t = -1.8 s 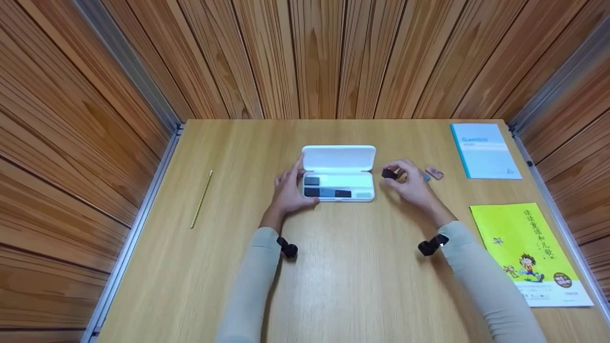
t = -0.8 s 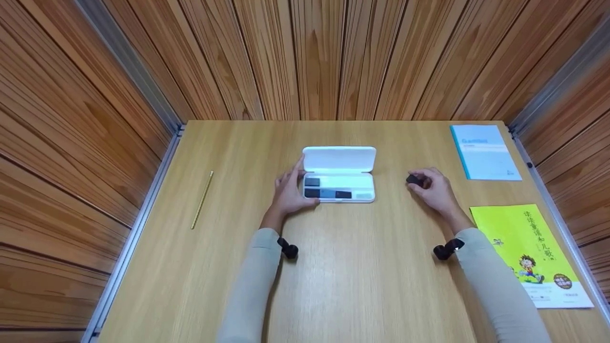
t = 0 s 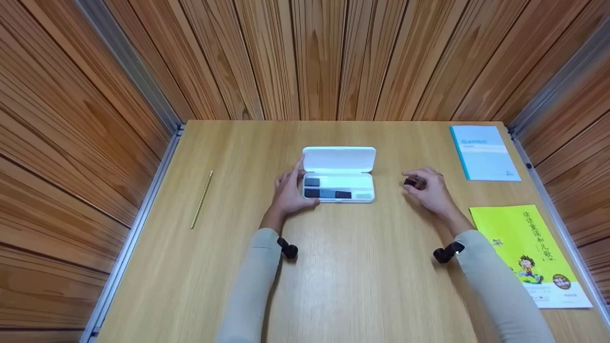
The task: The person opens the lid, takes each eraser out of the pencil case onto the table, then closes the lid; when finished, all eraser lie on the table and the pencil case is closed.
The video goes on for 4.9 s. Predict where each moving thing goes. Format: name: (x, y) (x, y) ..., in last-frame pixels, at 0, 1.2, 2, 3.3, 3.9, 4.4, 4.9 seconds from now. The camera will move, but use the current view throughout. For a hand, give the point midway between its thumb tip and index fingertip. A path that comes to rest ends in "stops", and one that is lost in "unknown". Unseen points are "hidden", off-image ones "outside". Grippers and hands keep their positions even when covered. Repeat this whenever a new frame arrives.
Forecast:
gray eraser: (312, 182) (312, 182) (312, 182) (313, 183) (316, 182) (321, 178) (325, 176)
right hand: (408, 181) (349, 182) (323, 181) (312, 185) (316, 184) (321, 181) (324, 177)

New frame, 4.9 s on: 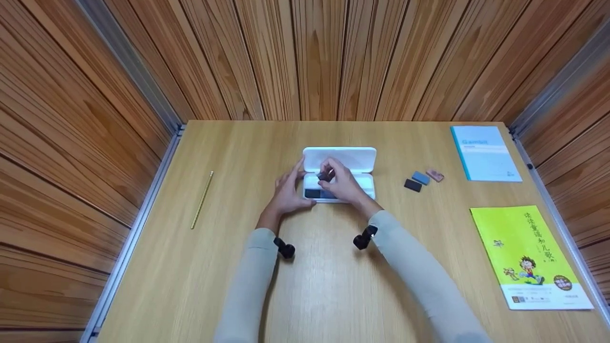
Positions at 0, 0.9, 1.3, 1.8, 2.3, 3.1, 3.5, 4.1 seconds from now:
gray eraser: (325, 176) (352, 175) (369, 172) (387, 171) (395, 163) stops
right hand: (324, 178) (351, 176) (368, 173) (388, 172) (396, 165) (396, 166) (395, 166) (390, 179)

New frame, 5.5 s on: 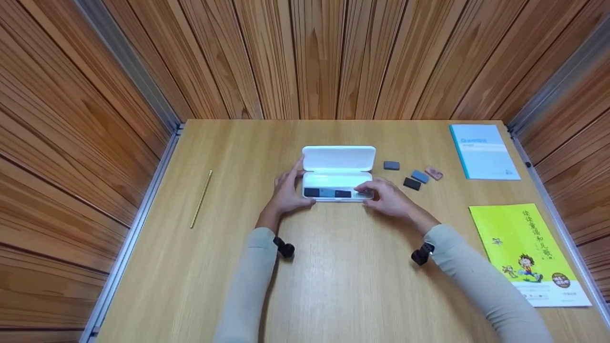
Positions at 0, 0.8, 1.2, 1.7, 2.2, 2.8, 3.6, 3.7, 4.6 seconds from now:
pale green eraser: (362, 194) (362, 194) (363, 195) (365, 194) (366, 192) (368, 188) (386, 181) (389, 181) (395, 184)
right hand: (364, 197) (360, 198) (361, 199) (363, 201) (367, 197) (370, 189) (388, 178) (391, 178) (398, 181)

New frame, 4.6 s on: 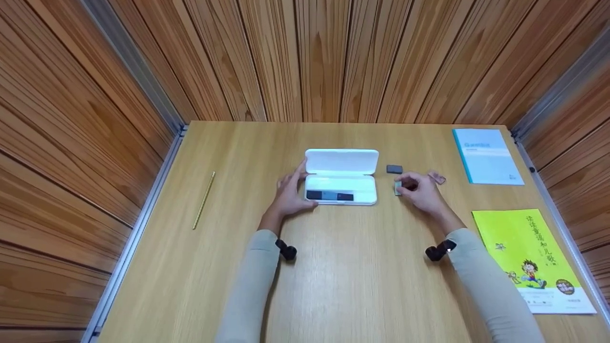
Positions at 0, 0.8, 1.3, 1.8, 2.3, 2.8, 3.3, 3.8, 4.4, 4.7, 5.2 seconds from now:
right hand: (400, 185) (401, 184) (391, 189) (378, 193) (363, 194) (355, 197) (351, 198) (349, 199) (345, 198) stops

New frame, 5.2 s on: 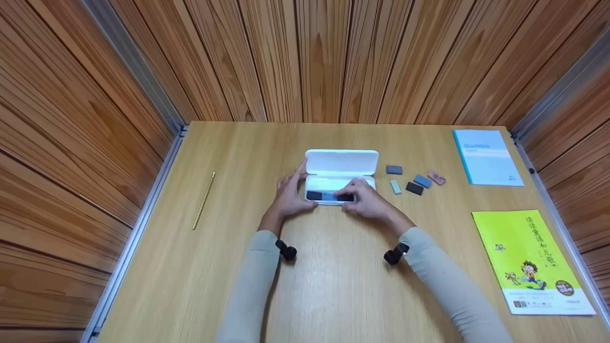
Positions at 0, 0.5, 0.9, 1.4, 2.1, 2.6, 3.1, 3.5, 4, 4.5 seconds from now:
dark brown-black eraser: (345, 197) (346, 196) (349, 193) (353, 186) (384, 187) (412, 190) (419, 203) stops
right hand: (342, 202) (345, 199) (348, 194) (352, 189) (384, 188) (410, 191) (419, 200) (417, 199) (393, 199) (368, 199)

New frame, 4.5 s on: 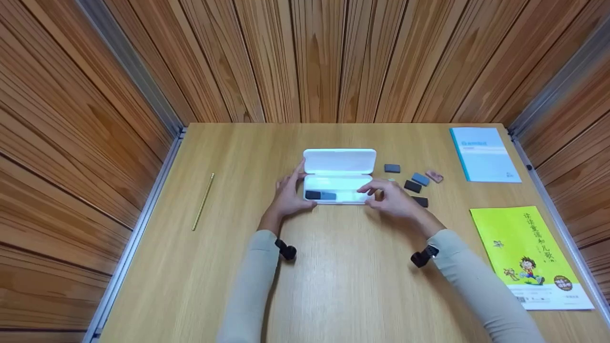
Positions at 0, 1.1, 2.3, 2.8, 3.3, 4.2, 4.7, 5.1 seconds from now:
blue eraser: (328, 195) (328, 195) (327, 195) (327, 195) (328, 194) (351, 183) (376, 175) (401, 172)
right hand: (366, 197) (341, 197) (334, 197) (333, 198) (335, 196) (357, 184) (383, 177) (407, 173)

